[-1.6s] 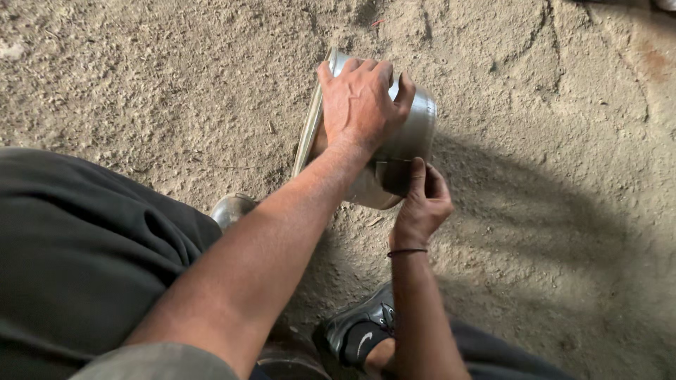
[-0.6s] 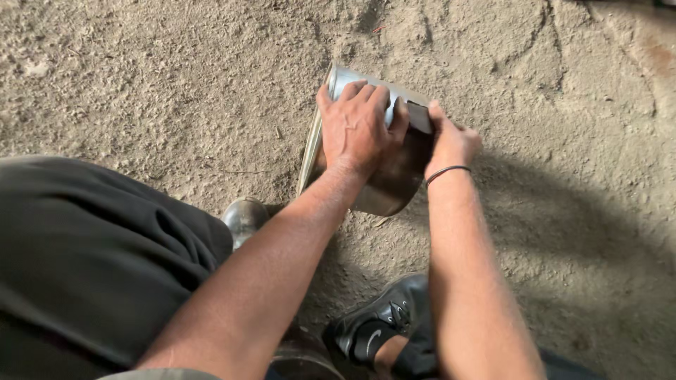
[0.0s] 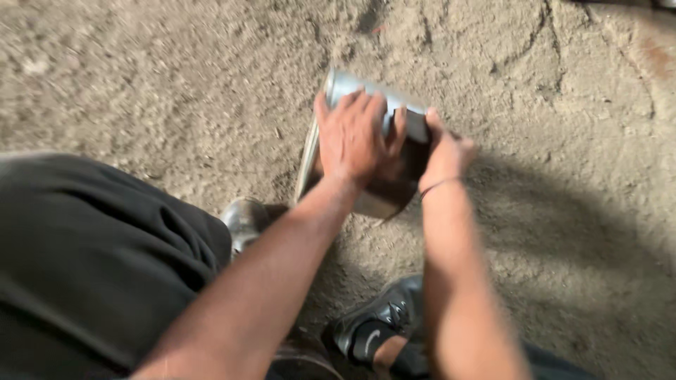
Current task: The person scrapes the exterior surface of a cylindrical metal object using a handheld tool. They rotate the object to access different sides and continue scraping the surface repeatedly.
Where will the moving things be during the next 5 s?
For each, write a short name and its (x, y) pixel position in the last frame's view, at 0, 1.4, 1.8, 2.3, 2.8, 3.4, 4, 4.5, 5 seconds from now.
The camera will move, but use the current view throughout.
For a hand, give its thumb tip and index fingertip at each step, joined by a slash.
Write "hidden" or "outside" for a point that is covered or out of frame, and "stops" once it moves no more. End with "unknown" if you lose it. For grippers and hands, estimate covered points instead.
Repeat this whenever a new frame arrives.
cylindrical steel pot: (368, 145) (374, 136) (369, 161) (373, 146) (375, 135) stops
dark sandpaper piece: (416, 127) (397, 178) (400, 173) (407, 153) (396, 169) (399, 163) (405, 146) (417, 106) (416, 136)
left hand: (398, 110)/(380, 110) (328, 105)/(333, 143) (342, 89)/(326, 94) (377, 103)/(363, 82) (377, 73)/(362, 68) (372, 76)/(360, 72) (374, 80)/(363, 72) stops
right hand: (433, 109)/(432, 118) (422, 167)/(423, 167) (427, 161)/(427, 164) (434, 137)/(434, 143) (422, 157)/(421, 155) (421, 150)/(420, 153) (427, 138)/(426, 144) (434, 94)/(442, 110) (437, 124)/(430, 133)

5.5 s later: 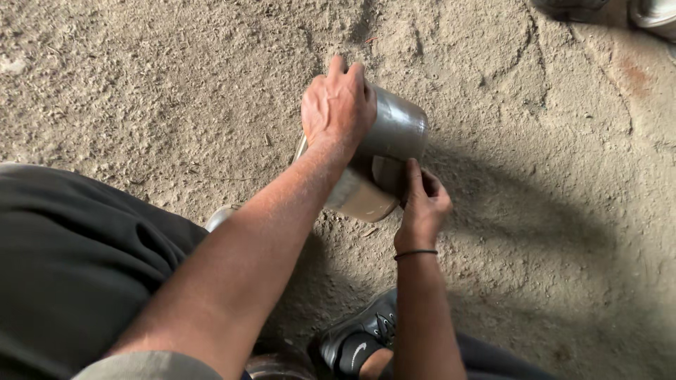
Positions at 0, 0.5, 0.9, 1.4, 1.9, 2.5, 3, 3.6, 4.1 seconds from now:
dark sandpaper piece: (390, 173) (405, 142) (406, 140) (390, 176) (407, 138) (408, 119) (401, 158) (389, 180) (415, 130)
left hand: (364, 89)/(353, 86) (367, 90)/(353, 82) (363, 96)/(349, 98) (357, 85)/(347, 83) (351, 89)/(346, 84) (357, 91)/(346, 85) (355, 83)/(350, 75) (355, 80)/(349, 67) (353, 81)/(349, 68)
right hand: (415, 163)/(419, 170) (424, 130)/(429, 140) (425, 127)/(432, 139) (414, 164)/(416, 174) (425, 129)/(423, 142) (420, 105)/(427, 120) (425, 146)/(425, 159) (410, 168)/(418, 174) (429, 132)/(430, 129)

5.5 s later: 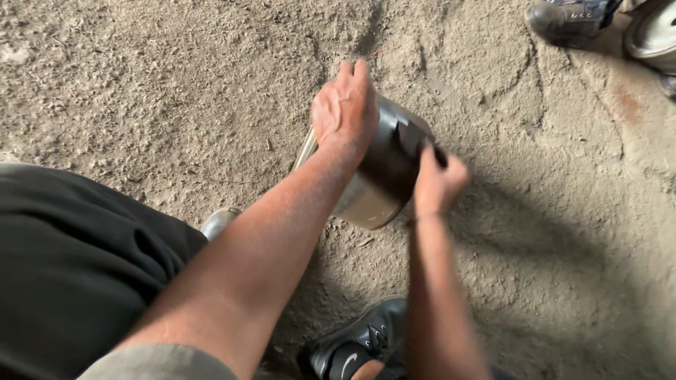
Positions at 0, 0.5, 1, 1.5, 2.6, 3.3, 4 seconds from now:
cylindrical steel pot: (368, 157) (358, 157) (368, 155) (371, 153) (362, 157) (366, 160) (363, 188)
dark sandpaper piece: (413, 139) (418, 129) (403, 166) (399, 180) (414, 136) (397, 186) (400, 189)
left hand: (363, 87)/(358, 80) (366, 94)/(360, 87) (364, 85)/(362, 70) (359, 84)/(362, 74) (358, 91)/(358, 78) (347, 89)/(316, 76) (364, 131)/(338, 110)
right hand: (426, 142)/(427, 144) (434, 127)/(434, 140) (420, 167)/(423, 173) (413, 180)/(419, 178) (429, 136)/(429, 151) (412, 190)/(419, 186) (417, 191)/(425, 191)

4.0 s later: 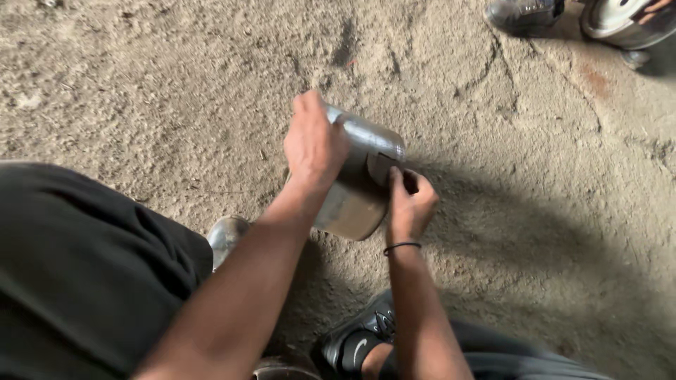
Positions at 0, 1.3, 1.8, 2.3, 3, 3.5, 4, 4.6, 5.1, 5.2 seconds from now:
cylindrical steel pot: (346, 170) (353, 152) stops
dark sandpaper piece: (381, 169) (388, 139) (379, 166) (390, 141) (385, 152) (392, 117) (385, 149) (381, 159) (386, 146) (380, 161)
left hand: (341, 119)/(315, 104) (347, 91)/(340, 83) (335, 94)/(339, 79) (338, 89)/(339, 74) (339, 85)/(340, 62) (333, 88)/(339, 68) (334, 94)/(341, 64) (340, 92)/(344, 65) (342, 90)/(346, 63) (341, 96)/(345, 67)
right hand: (396, 168)/(404, 169) (404, 138)/(406, 146) (392, 165)/(398, 164) (404, 145)/(406, 146) (399, 155)/(400, 154) (407, 120)/(408, 131) (402, 150)/(405, 156) (394, 157)/(402, 161) (400, 149)/(407, 152) (392, 159)/(399, 162)

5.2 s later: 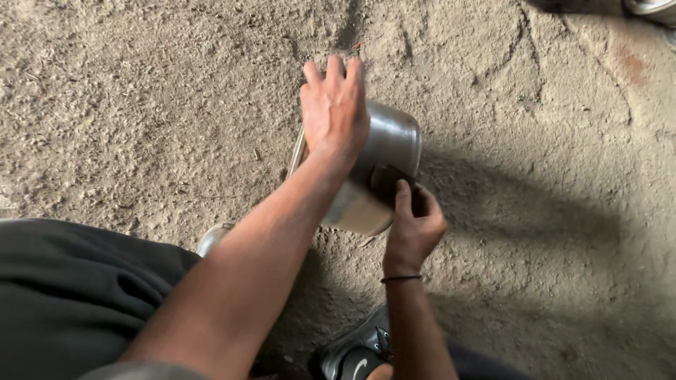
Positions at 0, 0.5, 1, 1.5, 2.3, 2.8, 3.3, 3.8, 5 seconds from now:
cylindrical steel pot: (357, 165) (352, 174) (353, 176) (343, 173) (354, 168) (357, 163) (373, 151) stops
dark sandpaper piece: (388, 183) (404, 133) (407, 136) (406, 163) (416, 143) (381, 197) (403, 175) (404, 208) (402, 174)
left hand: (344, 104)/(349, 69) (339, 125)/(345, 96) (349, 129)/(351, 100) (345, 127)/(345, 108) (354, 102)/(350, 88) (356, 82)/(361, 64) (330, 117)/(315, 155) (349, 92)/(330, 119) (355, 83)/(337, 106)
right hand: (402, 182)/(410, 183) (421, 135)/(424, 136) (424, 133)/(419, 134) (424, 167)/(419, 175) (431, 138)/(428, 151) (391, 201)/(404, 198) (418, 177)/(421, 180) (407, 203)/(414, 201) (424, 162)/(423, 169)

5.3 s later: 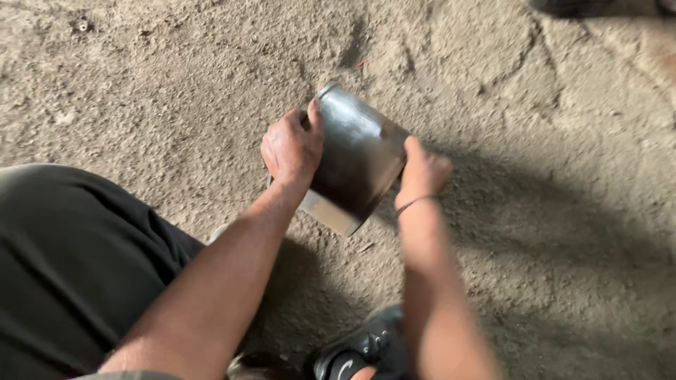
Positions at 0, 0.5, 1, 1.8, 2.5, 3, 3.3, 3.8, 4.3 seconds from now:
cylindrical steel pot: (342, 159) (344, 156) (340, 151) (324, 149) stops
dark sandpaper piece: (394, 140) (373, 178) (403, 129) (397, 128) (397, 136) (376, 146) (373, 144) (355, 154) (360, 161)
left hand: (314, 106)/(307, 130) (325, 91)/(312, 113) (316, 93)/(309, 116) (303, 95)/(300, 122) (300, 99)/(296, 124) (304, 96)/(301, 122) (305, 95)/(302, 119) (302, 99)/(298, 122) (304, 97)/(299, 126)
right hand: (412, 138)/(411, 156) (382, 168)/(395, 174) (416, 125)/(423, 139) (405, 119)/(412, 131) (409, 130)/(407, 136) (390, 143)/(398, 149) (384, 132)/(399, 125) (368, 128)/(372, 127) (356, 166)/(365, 148)

